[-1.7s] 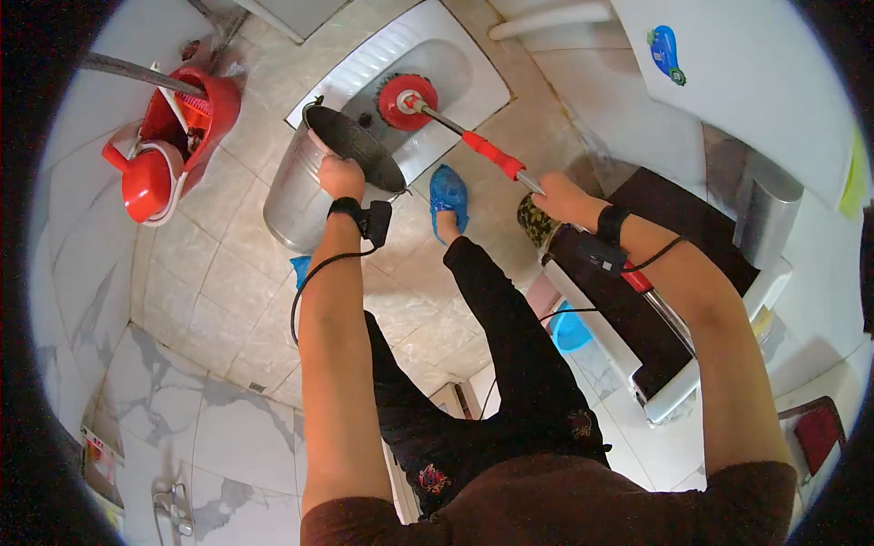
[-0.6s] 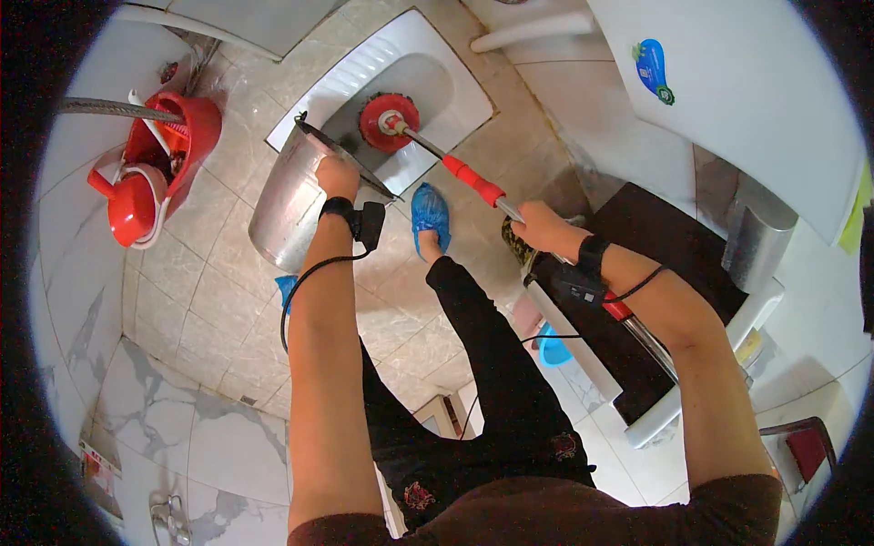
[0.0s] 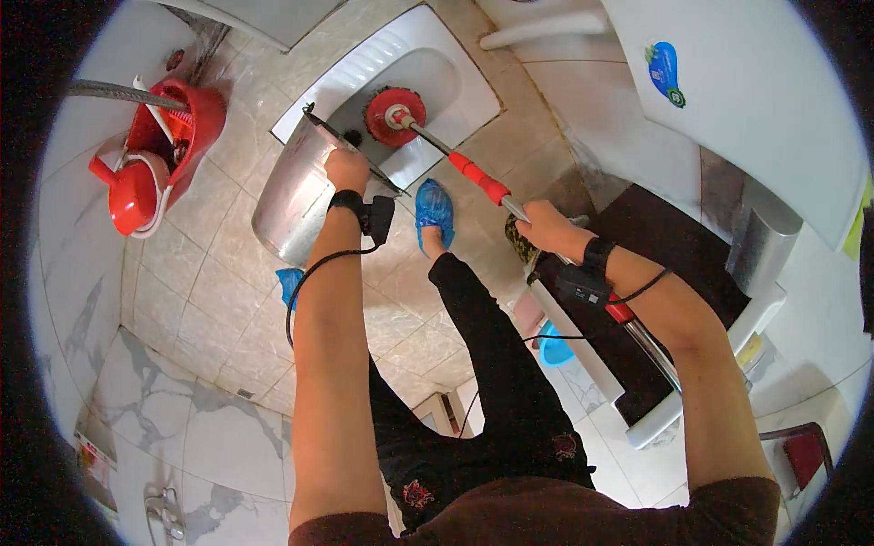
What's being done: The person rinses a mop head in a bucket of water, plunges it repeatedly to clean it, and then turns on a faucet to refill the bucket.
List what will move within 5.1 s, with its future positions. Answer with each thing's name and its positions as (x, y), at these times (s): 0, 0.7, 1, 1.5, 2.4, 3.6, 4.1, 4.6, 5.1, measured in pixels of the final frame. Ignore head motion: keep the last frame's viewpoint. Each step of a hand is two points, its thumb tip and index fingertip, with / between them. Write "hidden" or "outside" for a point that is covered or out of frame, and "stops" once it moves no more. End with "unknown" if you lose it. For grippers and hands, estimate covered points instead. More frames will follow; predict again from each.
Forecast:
metal bucket: (311, 184) (289, 199) (283, 205) (243, 255) (180, 364) (109, 314) (112, 304) (104, 309) (104, 309)
spin mop with red head and gray strands: (516, 207) (509, 215) (516, 228) (522, 278) (336, 417) (146, 328) (133, 321) (111, 345) (95, 252)
left hand: (357, 154)/(346, 158) (339, 165)/(336, 170) (305, 202)/(304, 203) (271, 252)/(272, 246) (243, 338)/(242, 327) (176, 302)/(173, 290) (187, 289)/(195, 287) (182, 275)/(188, 273) (163, 198)/(155, 196)
right hand: (517, 225)/(528, 224) (512, 232)/(526, 233) (518, 247)/(532, 254) (552, 327)/(566, 333) (382, 466)/(401, 462) (154, 376)/(153, 367) (140, 369)/(137, 363) (125, 416)/(127, 414) (105, 449)/(99, 474)

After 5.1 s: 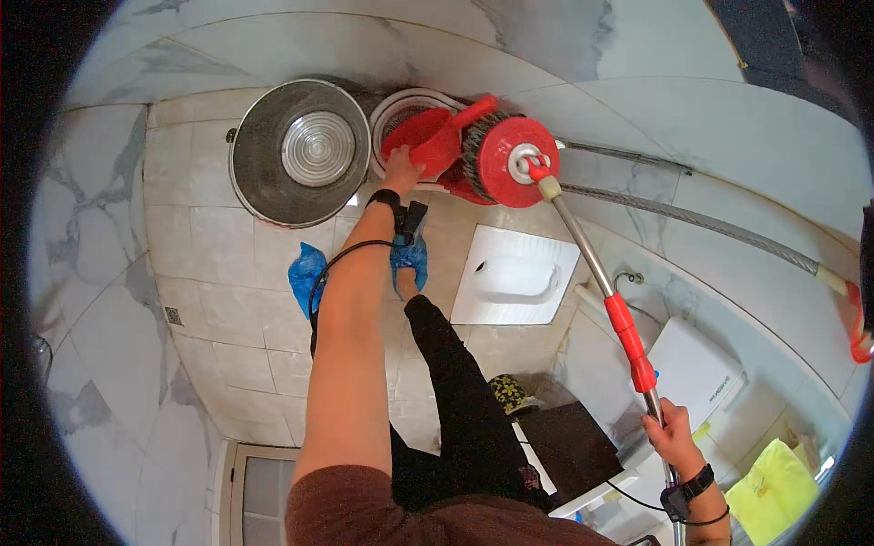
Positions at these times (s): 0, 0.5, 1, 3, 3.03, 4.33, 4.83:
metal bucket: (300, 153) (300, 153) (300, 153) (300, 153) (300, 153) (300, 158) (232, 196)
spin mop with red head and gray strands: (639, 369) (633, 329) (648, 230) (673, 158) (678, 157) (639, 151) (639, 151)
red plastic water ladle: (429, 139) (372, 146) (289, 238) (315, 224) (317, 220) (304, 169) (248, 178)
left hand: (415, 162)/(407, 145) (339, 184)/(339, 184) (263, 280)/(267, 283) (292, 267)/(301, 263) (293, 266)/(302, 262) (280, 215)/(284, 215) (253, 252)/(254, 246)
right hand: (645, 420)/(653, 423) (651, 385)/(660, 382) (639, 252)/(646, 243) (677, 170)/(673, 142) (678, 171)/(675, 143) (322, 185)/(326, 200) (309, 203)/(300, 180)

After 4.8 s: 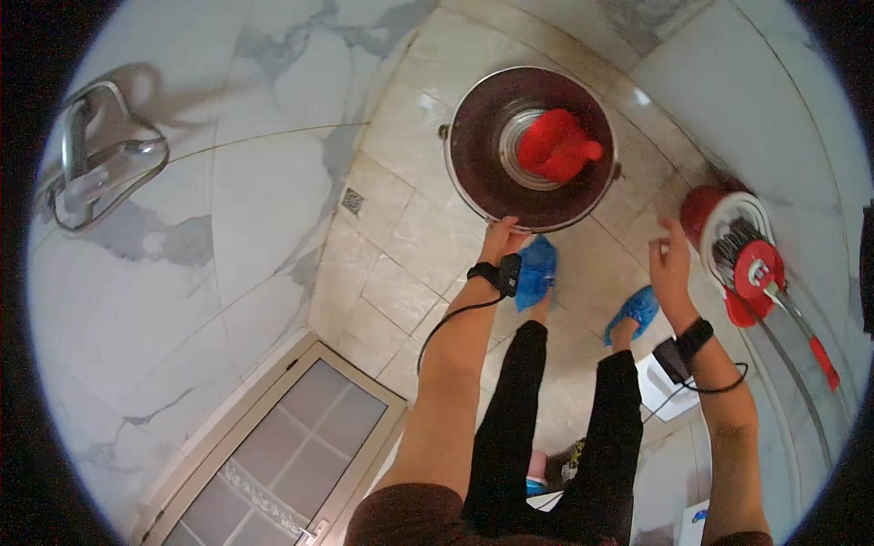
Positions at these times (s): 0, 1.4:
metal bucket: (530, 150) (306, 148)
left hand: (517, 221)/(517, 214) (174, 185)/(173, 173)
right hand: (657, 247)/(664, 220) (710, 392)/(705, 375)

